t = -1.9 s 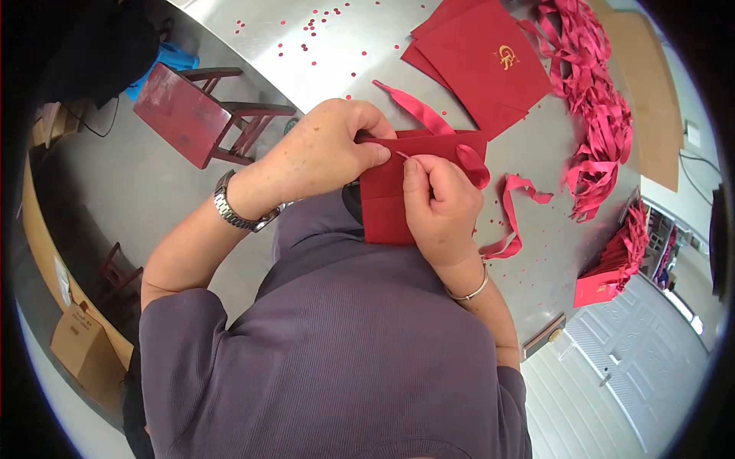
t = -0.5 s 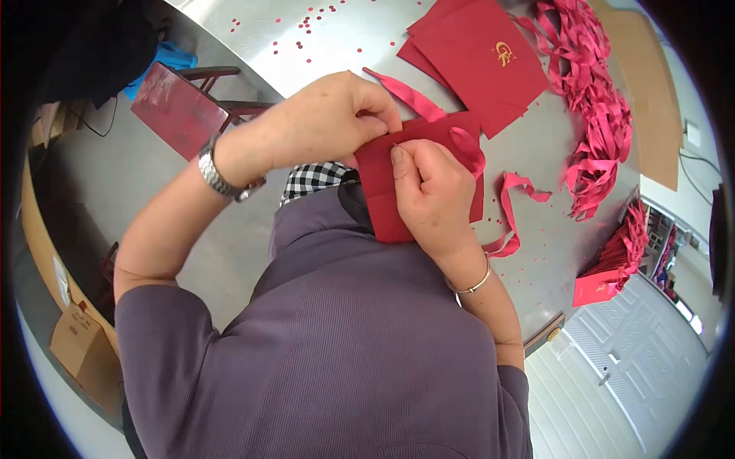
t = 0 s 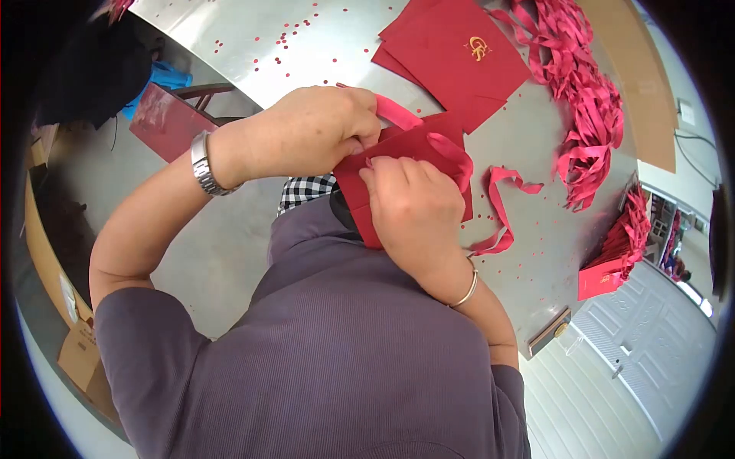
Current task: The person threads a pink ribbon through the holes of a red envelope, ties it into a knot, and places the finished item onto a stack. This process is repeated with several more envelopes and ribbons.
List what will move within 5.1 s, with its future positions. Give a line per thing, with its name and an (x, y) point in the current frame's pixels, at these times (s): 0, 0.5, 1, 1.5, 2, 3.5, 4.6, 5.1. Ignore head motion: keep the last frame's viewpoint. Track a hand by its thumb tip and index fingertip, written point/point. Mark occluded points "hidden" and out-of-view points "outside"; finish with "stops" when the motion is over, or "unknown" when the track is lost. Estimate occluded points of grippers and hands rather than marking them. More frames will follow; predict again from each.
red paper gift bag with gold logo: (402, 178) (394, 173) (392, 172) (394, 170) (409, 169) (478, 173) (452, 125) (448, 160)
pink satin ribbon: (450, 155) (405, 191) (381, 138) (379, 131) (377, 129) (438, 86) hidden (492, 83)
pink satin ribbon: (498, 207) (498, 207) (498, 207) (498, 207) (498, 207) (479, 258) hidden (510, 235)
left hand: (350, 145)/(357, 141) (337, 131)/(341, 130) (287, 43)/(299, 35) (342, 62)/(348, 57) (359, 39)/(369, 24) (412, 115)/(413, 109) (349, 45)/(359, 32) (446, 128)/(463, 98)
right hand: (370, 176)/(381, 175) (393, 217)/(434, 172) (392, 217)/(438, 159) (391, 217)/(427, 161) (396, 223)/(422, 171) (528, 181)/(528, 171) (527, 151)/(532, 145) (481, 177)/(492, 173)

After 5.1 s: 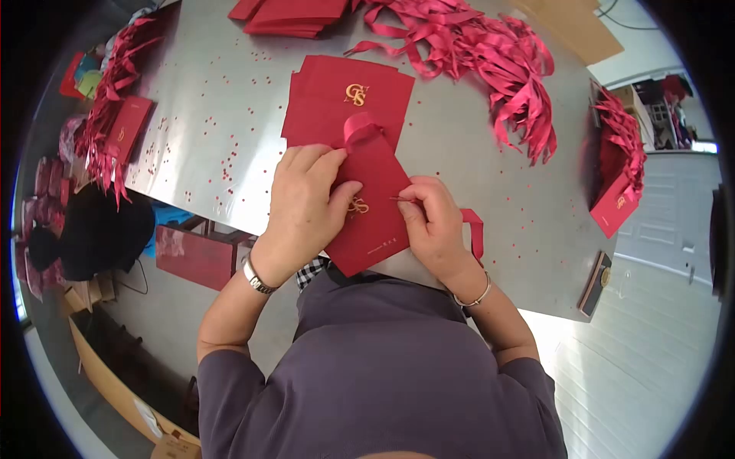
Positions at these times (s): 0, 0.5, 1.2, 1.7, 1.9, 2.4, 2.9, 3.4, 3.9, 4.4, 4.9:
red paper gift bag with gold logo: (362, 207) (359, 229) (356, 236) (359, 238) (358, 236) (346, 239) (346, 238) (350, 240) (351, 240) (357, 231) (341, 244)
pink satin ribbon: (359, 126) (363, 134) (352, 144) (352, 146) (351, 145) (341, 152) (355, 158) (350, 156) (347, 159) (348, 154) (341, 160)
pink satin ribbon: (473, 227) (472, 240) (468, 221) (469, 223) (467, 221) (465, 222) (457, 225) (368, 203) (392, 214) (408, 222) (368, 195)
left hand: (349, 183)/(343, 155) (357, 198)/(354, 184) (354, 206)/(351, 189) (354, 204)/(353, 190) (353, 204)/(351, 190) (334, 192)/(348, 190) (338, 191)/(334, 194) (245, 163)/(246, 154) (311, 236)/(303, 222) (305, 230)/(301, 223) (304, 241)/(305, 235)
right hand: (403, 200)/(406, 193) (382, 197)/(385, 191) (372, 203)/(380, 204) (369, 201)/(374, 201) (368, 196)/(374, 196) (355, 204)/(371, 208) (353, 224)/(364, 200) (361, 221)/(368, 202) (408, 254)/(400, 214) (465, 309)/(460, 284) (340, 251)/(329, 228)

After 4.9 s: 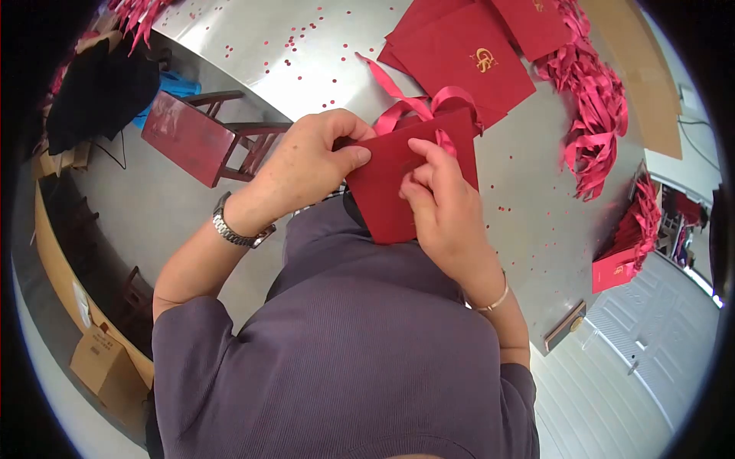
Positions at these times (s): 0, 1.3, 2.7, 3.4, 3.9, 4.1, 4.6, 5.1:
red paper gift bag with gold logo: (404, 178) (387, 173) (383, 171) (390, 170) (394, 177) (394, 175) (397, 161) (398, 163)
pink satin ribbon: (452, 93) (420, 82) (407, 80) (412, 78) (419, 84) (419, 84) (418, 74) (422, 76)
pink satin ribbon: (446, 142) (420, 125) (394, 143) (415, 119) (420, 130) (420, 134) (412, 135) (414, 177)
left hand: (362, 156)/(365, 149) (344, 146)/(351, 135) (338, 146)/(350, 135) (344, 144)/(354, 133) (343, 135)/(348, 129) (345, 138)/(357, 135) (344, 127)/(344, 127) (345, 125)/(349, 122)
right hand: (408, 185)/(408, 155) (366, 149)/(369, 148) (364, 145)/(366, 146) (363, 139)/(367, 140) (358, 148)/(370, 142) (353, 157)/(369, 149) (354, 170)/(366, 127) (389, 208)/(451, 137)

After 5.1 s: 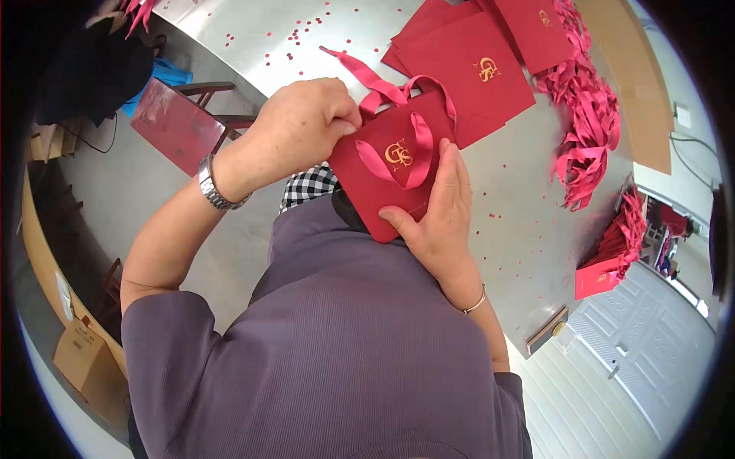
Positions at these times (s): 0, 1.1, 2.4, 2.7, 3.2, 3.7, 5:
red paper gift bag with gold logo: (396, 166) (394, 164) (496, 196) (604, 263) (592, 285) (602, 294) (595, 288)
pink satin ribbon: (427, 80) (429, 82) (523, 134) hidden hidden hidden hidden
pink satin ribbon: (411, 181) (383, 142) (482, 174) (629, 265) (609, 286) hidden hidden
red paper gift bag with gold logo: (469, 78) (469, 78) (469, 78) (469, 78) (469, 78) (469, 78) (439, 171)
left hand: (345, 124)/(349, 122) (374, 73)/(385, 63) (411, 188)/(414, 166) (415, 175)/(421, 152) (398, 164)/(404, 152) (406, 135)/(412, 121) (455, 149)/(477, 124)
right hand: (383, 211)/(451, 144) (385, 211)/(424, 154) (524, 225)/(549, 208) (612, 290)/(617, 288) (583, 266)/(601, 282) (592, 260)/(612, 275) (497, 198)/(498, 184)

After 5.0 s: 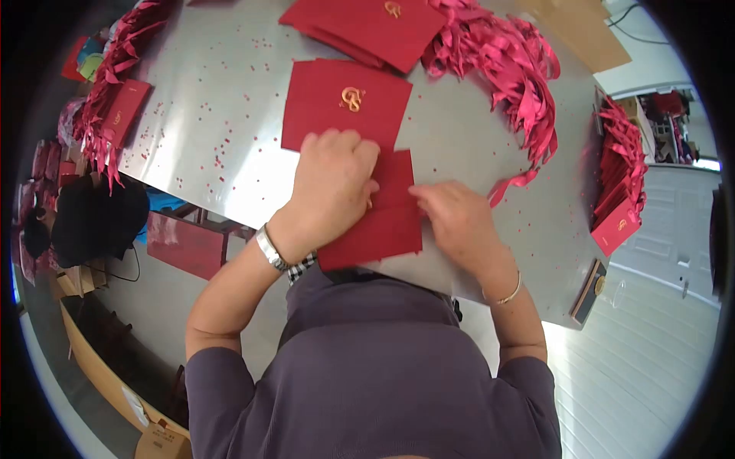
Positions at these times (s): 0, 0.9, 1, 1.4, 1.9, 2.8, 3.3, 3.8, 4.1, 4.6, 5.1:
red paper gift bag with gold logo: (370, 210) (358, 227) (360, 228) (361, 230) (358, 232) (356, 237) (356, 241) (354, 243) (355, 242) (358, 237) (358, 233)
pink satin ribbon: (508, 186) (468, 198) (458, 197) (451, 195) (449, 196) (437, 194) (440, 202) (449, 200) (445, 203) (388, 203) (430, 209)
left hand: (365, 187)/(370, 156) (357, 200)/(351, 181) (350, 196)/(346, 181) (354, 201)/(352, 182) (352, 200)/(354, 181) (344, 196)/(349, 190) (345, 186)/(358, 189) (350, 194)/(358, 195) (339, 185)/(338, 184) (310, 214)/(308, 199) (306, 220)/(298, 214)
right hand: (425, 208)/(418, 195) (384, 213)/(390, 204) (375, 217)/(384, 210) (382, 204)/(384, 195) (368, 191)/(374, 183) (363, 185)/(360, 180) (352, 217)/(358, 180) (364, 208)/(361, 188) (366, 212)/(359, 187) (375, 215)/(365, 177) (504, 265)/(506, 231)

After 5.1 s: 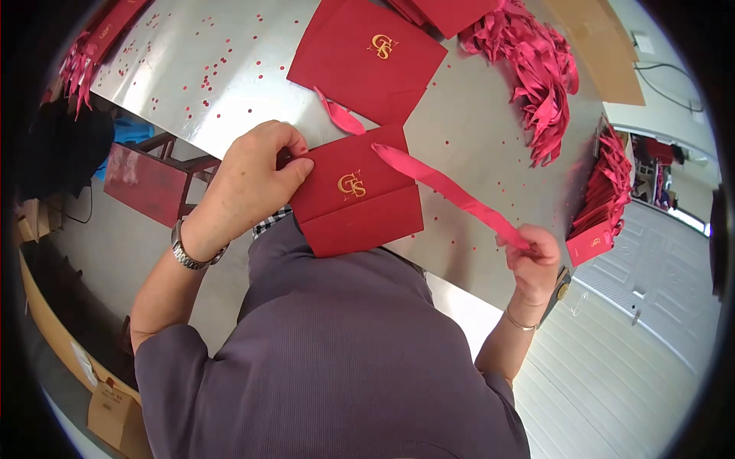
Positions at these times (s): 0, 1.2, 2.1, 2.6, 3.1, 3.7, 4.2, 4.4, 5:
red paper gift bag with gold logo: (356, 192) (337, 201) (326, 198) (324, 198) (324, 203) (317, 199) (325, 200) (330, 198) (355, 198)
pink satin ribbon: (436, 181) (366, 162) (351, 147) (345, 144) (349, 152) (343, 143) (355, 144) (345, 128) (356, 115)
left hand: (303, 166)/(293, 158) (294, 192)/(299, 181) (291, 177)/(294, 164) (284, 180)/(288, 165) (281, 184)/(286, 170) (281, 178)/(282, 169) (283, 181)/(284, 172) (287, 184)/(288, 176) (304, 171)/(308, 160)
right hand: (501, 255)/(511, 222) (320, 204)/(317, 185) (305, 176)/(311, 177) (297, 171)/(310, 171) (303, 180)/(310, 178) (299, 173)/(320, 180) (300, 182)/(312, 189) (305, 178)/(318, 187) (314, 172)/(333, 175)

